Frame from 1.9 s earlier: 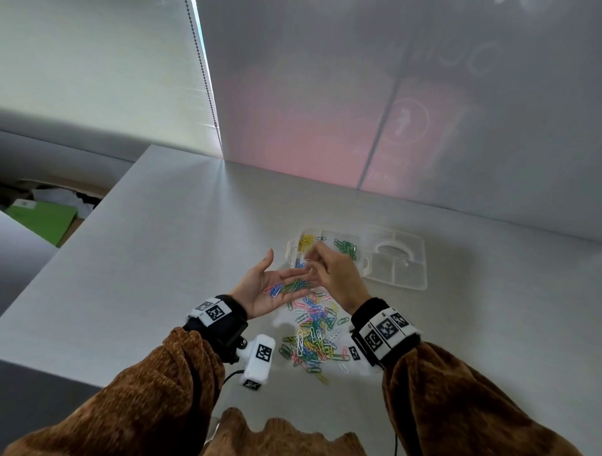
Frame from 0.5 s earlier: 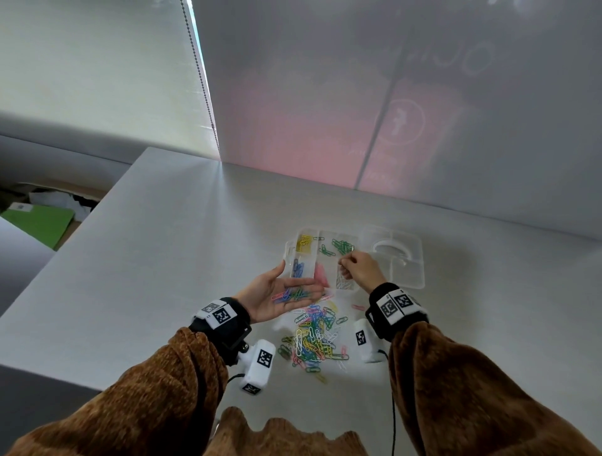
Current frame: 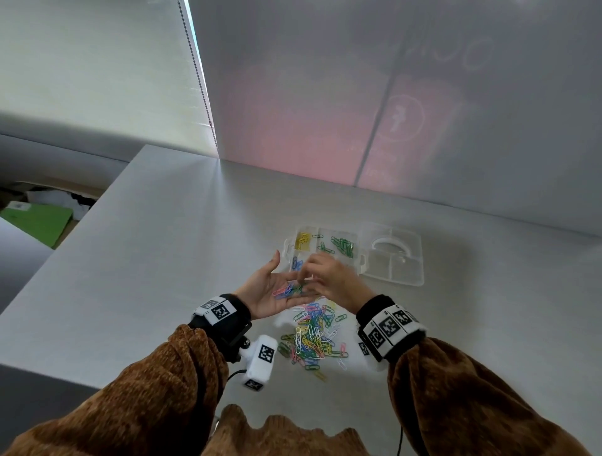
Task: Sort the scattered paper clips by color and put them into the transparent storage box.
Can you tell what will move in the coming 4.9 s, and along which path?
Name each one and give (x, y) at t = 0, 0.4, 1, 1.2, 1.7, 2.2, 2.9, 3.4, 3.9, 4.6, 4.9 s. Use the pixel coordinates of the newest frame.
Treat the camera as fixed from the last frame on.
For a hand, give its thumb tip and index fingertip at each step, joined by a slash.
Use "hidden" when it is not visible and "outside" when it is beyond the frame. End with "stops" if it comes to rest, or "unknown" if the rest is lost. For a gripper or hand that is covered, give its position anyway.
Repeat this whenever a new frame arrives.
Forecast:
handful of mostly blue and green paper clips: (287, 291) (286, 294) (289, 290) (290, 291) (288, 292) (293, 298) (286, 292) (289, 287) (293, 280) (298, 271) (299, 271)
left hand: (281, 252)/(315, 276) (281, 252)/(322, 281) (284, 250)/(317, 275) (285, 251)/(322, 276) (283, 251)/(320, 274) (289, 253)/(329, 279) (276, 256)/(308, 278) (275, 249)/(306, 273) (277, 252)/(320, 269) (301, 259)/(308, 263) (297, 265)/(309, 262)
right hand: (303, 286)/(304, 282) (297, 290)/(299, 282) (309, 282)/(309, 279) (305, 292)/(306, 287) (307, 280)/(303, 282) (297, 293)/(301, 296) (338, 250)/(336, 247) (320, 245)/(316, 241) (279, 286)/(281, 279) (341, 267)/(333, 263) (344, 272)/(330, 266)

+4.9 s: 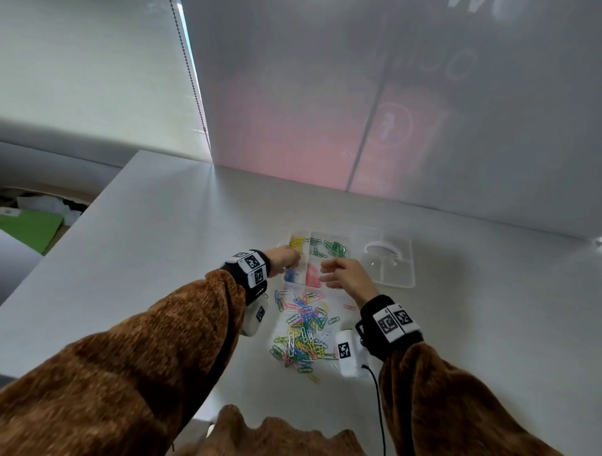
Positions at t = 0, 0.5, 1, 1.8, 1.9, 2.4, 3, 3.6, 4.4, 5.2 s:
left hand: (290, 268)/(302, 265) (260, 299)/(262, 270) (281, 340)/(298, 317) (297, 320)/(300, 304) (293, 312)/(295, 303) (298, 289)/(315, 297) (308, 282)/(328, 297) (300, 274)/(326, 297) (291, 263)/(321, 290) (307, 304)/(325, 291)
right hand: (336, 274)/(323, 269) (354, 312)/(349, 302) (315, 332)/(310, 323) (319, 327)/(320, 322) (324, 325)/(323, 321) (297, 301)/(292, 295) (321, 292)/(317, 285) (330, 290)/(322, 279) (311, 298)/(312, 295) (339, 286)/(344, 275)

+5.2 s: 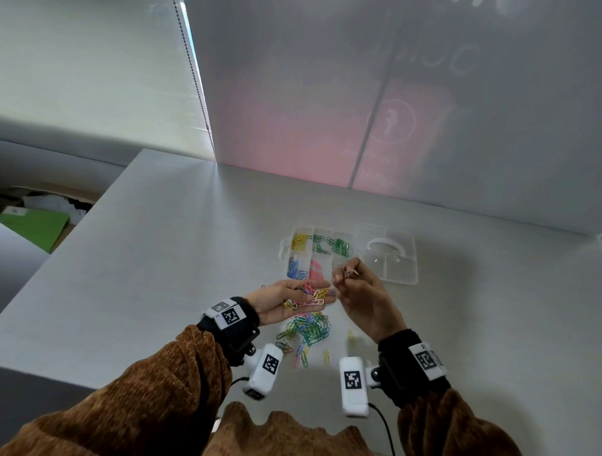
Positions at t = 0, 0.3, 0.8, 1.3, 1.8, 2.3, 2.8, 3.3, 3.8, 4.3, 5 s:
handful of mixed yellow, pink and white paper clips: (307, 296) (299, 296) (295, 298) (302, 298) (298, 301) (295, 303) (291, 302) (291, 300) (284, 303) (290, 297) (285, 302)
left hand: (310, 300)/(328, 287) (306, 299)/(325, 287) (303, 297)/(325, 287) (306, 277)/(327, 287) (299, 266)/(324, 286) (293, 268)/(322, 293) (283, 270)/(314, 294) (280, 266)/(314, 291) (275, 257)/(320, 279) (278, 252)/(317, 279) (280, 256)/(321, 283)
right hand: (342, 281)/(348, 270) (312, 294)/(315, 292) (315, 294)/(316, 293) (326, 271)/(319, 278) (310, 304)/(311, 296) (320, 266)/(322, 272) (355, 263)/(345, 265) (344, 262)/(334, 256) (285, 298)/(287, 291) (303, 275)/(297, 271) (291, 299)/(289, 297)

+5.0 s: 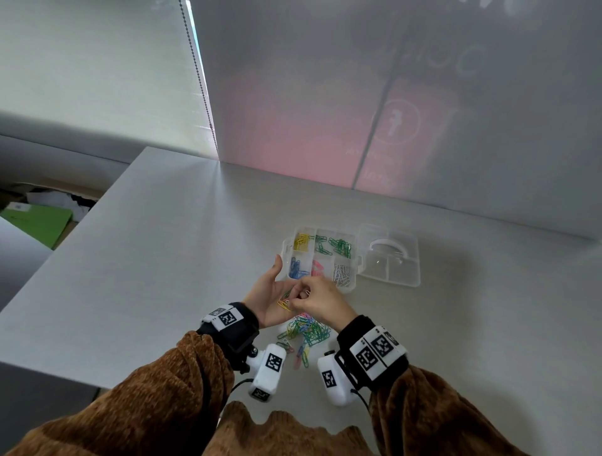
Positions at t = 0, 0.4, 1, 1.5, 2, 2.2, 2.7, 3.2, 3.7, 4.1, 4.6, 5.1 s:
right hand: (293, 299)/(291, 297) (293, 290)/(293, 284) (298, 279)/(299, 275) (302, 297)/(306, 292) (347, 260)/(342, 263) (341, 260)/(336, 261) (304, 294)/(304, 285) (300, 290)/(302, 288) (297, 303)/(298, 298) (316, 278)/(306, 278) (307, 276)/(306, 281) (294, 295)/(296, 291)

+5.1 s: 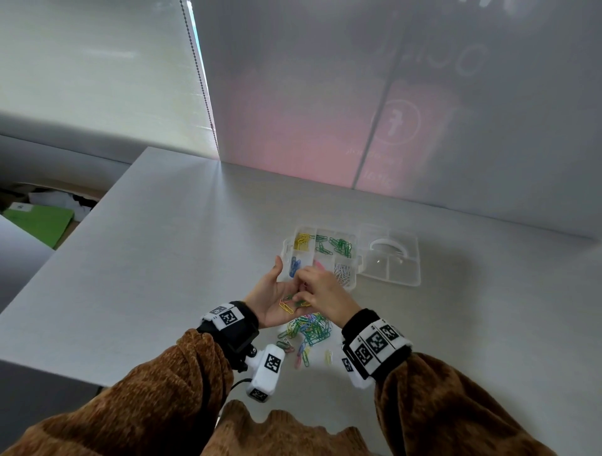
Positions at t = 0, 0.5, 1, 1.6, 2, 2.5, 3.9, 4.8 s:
handful of mixed yellow, pink and white paper clips: (292, 306) (287, 307) (295, 299) (291, 300) (287, 302) (300, 297) (298, 296) (285, 287)
left hand: (280, 257)/(325, 277) (284, 256)/(322, 274) (272, 260)/(313, 288) (280, 254)/(319, 282) (276, 252)/(316, 279) (277, 253)/(318, 286) (271, 253)/(308, 283) (270, 263)/(294, 284)
right hand: (294, 294)/(297, 290) (288, 294)/(292, 292) (326, 261)/(324, 259) (297, 295)/(298, 285) (291, 297)/(294, 289) (335, 258)/(330, 252) (324, 262)/(318, 261) (300, 276)/(301, 272)

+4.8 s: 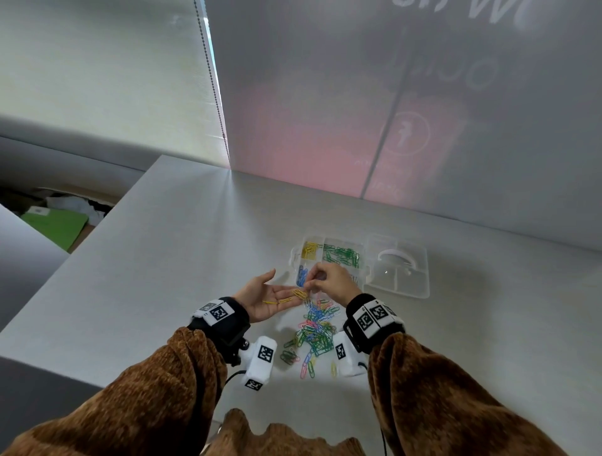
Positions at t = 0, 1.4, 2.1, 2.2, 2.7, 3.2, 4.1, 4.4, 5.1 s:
handful of mixed yellow, pink and white paper clips: (292, 296) (312, 250) stops
left hand: (278, 271)/(301, 293) (298, 254)/(304, 243) (301, 281)/(303, 249) (301, 281)/(303, 249) (303, 283)/(302, 249) (293, 282)/(297, 248) (305, 359)/(288, 317) (291, 369)/(297, 309) (304, 331)/(309, 317)
right hand: (307, 285)/(308, 281) (334, 262)/(330, 258) (340, 258)/(328, 249) (340, 260)/(323, 248) (335, 247)/(319, 235) (342, 270)/(318, 247) (329, 360)/(328, 326) (318, 342)/(314, 301) (319, 335)/(318, 319)

